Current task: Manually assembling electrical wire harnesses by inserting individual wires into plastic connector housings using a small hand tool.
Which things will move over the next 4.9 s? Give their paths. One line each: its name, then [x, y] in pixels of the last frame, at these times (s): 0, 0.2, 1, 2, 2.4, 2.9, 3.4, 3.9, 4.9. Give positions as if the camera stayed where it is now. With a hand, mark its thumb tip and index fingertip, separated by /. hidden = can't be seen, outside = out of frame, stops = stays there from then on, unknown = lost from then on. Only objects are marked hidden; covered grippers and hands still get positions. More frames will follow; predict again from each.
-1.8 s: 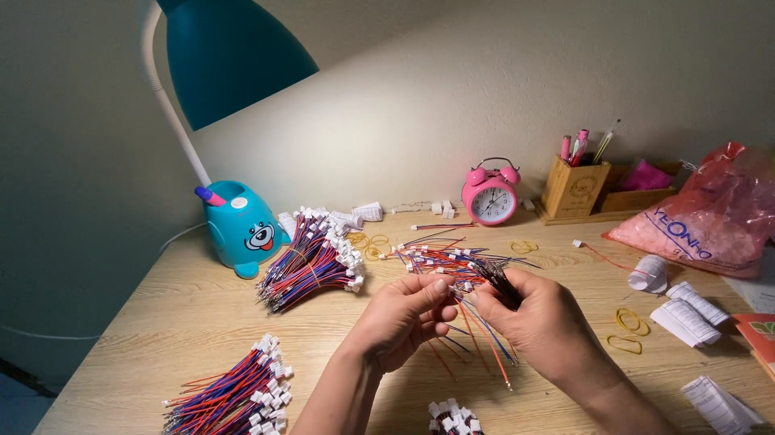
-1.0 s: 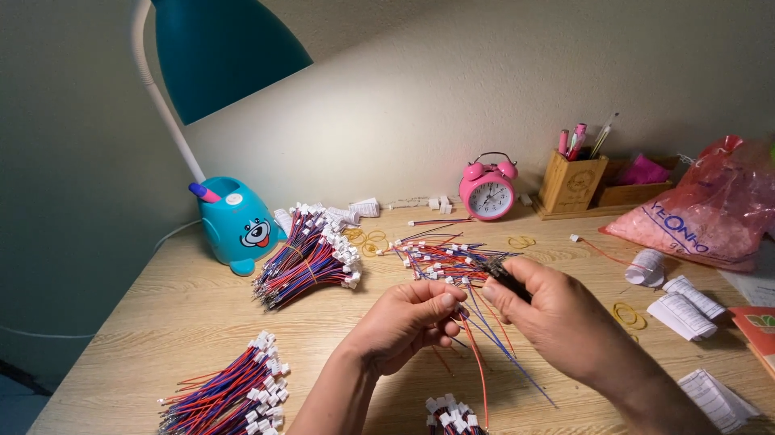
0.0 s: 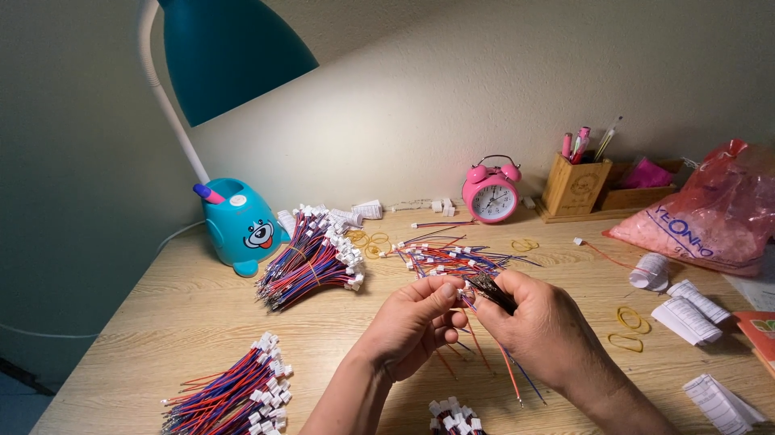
bundle of black wires: [498, 296] [498, 297] [499, 291] [495, 296] [547, 287] [568, 277] [556, 282] [544, 275] [519, 281]
red and blue wire harness with white connector: [492, 335] [495, 337] [498, 335] [492, 330] [426, 289] outside hidden hidden hidden
red and blue wire harness with white connector: hidden hidden hidden hidden [438, 329] [438, 329] [436, 324] [471, 273] [488, 308]
left hand: [454, 287]/[461, 286] [456, 288]/[462, 289] [457, 286]/[464, 285] [469, 292]/[467, 300] [391, 260]/[401, 257] [431, 416]/[429, 420] [396, 315]/[393, 300] [433, 263]/[434, 248] [461, 274]/[465, 266]
right hand: [482, 302]/[497, 318] [478, 304]/[498, 314] [480, 296]/[487, 308] [480, 305]/[496, 310] [523, 254]/[508, 271] [557, 252]/[545, 260] [544, 257]/[532, 270] [518, 260]/[513, 278] [492, 278]/[491, 285]

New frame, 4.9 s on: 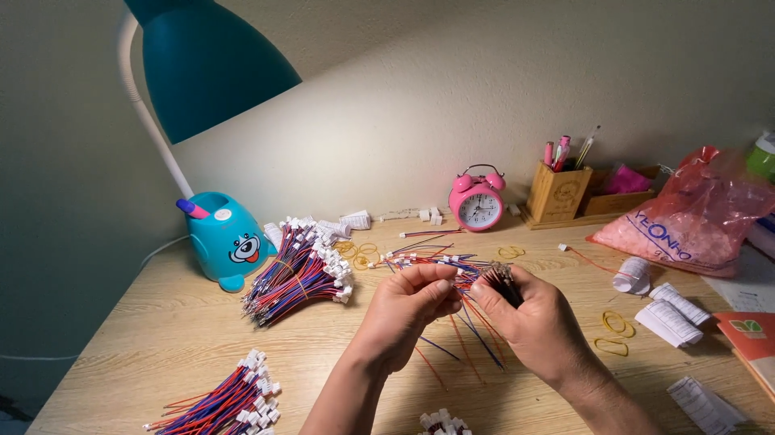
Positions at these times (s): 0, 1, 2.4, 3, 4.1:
bundle of black wires: [505, 290] [502, 293] [500, 293] [496, 294] [524, 313]
red and blue wire harness with white connector: [476, 318] [479, 325] [488, 342] [486, 346] hidden
left hand: [448, 284]/[453, 275] [456, 292]/[458, 279] [455, 296]/[462, 285] [463, 297]/[467, 288] [381, 379]/[388, 364]
right hand: [479, 287]/[478, 294] [483, 298]/[490, 308] [482, 299]/[493, 313] [483, 304]/[500, 314] [504, 278]/[498, 288]

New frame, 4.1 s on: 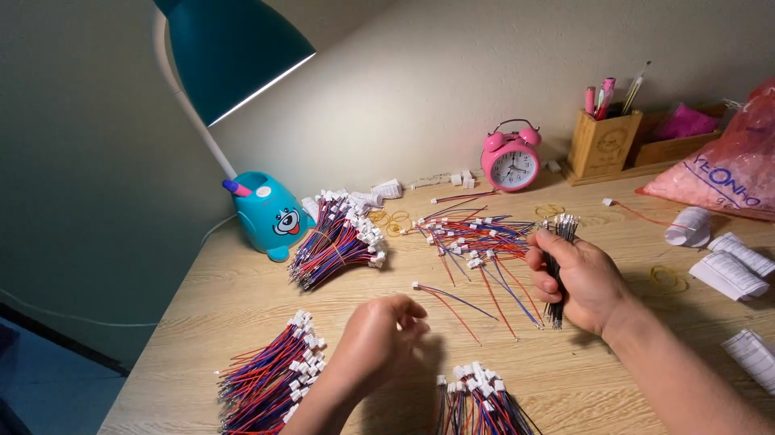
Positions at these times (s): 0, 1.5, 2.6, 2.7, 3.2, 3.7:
bundle of black wires: [558, 268] [527, 263] [522, 268] [519, 265] [516, 275] [513, 276]
red and blue wire harness with white connector: [453, 303] [494, 281] [508, 288] [510, 290] [510, 290] [504, 284]
left hand: [415, 333]/[422, 320] [483, 247]/[482, 252] [484, 253]/[489, 248] [487, 255]/[492, 249] [480, 260]/[485, 253] [482, 260]/[485, 256]
right hand: [536, 235]/[530, 245] [495, 252]/[504, 263] [503, 261]/[505, 272] [502, 263]/[506, 273] [498, 260]/[494, 273] [497, 260]/[494, 267]

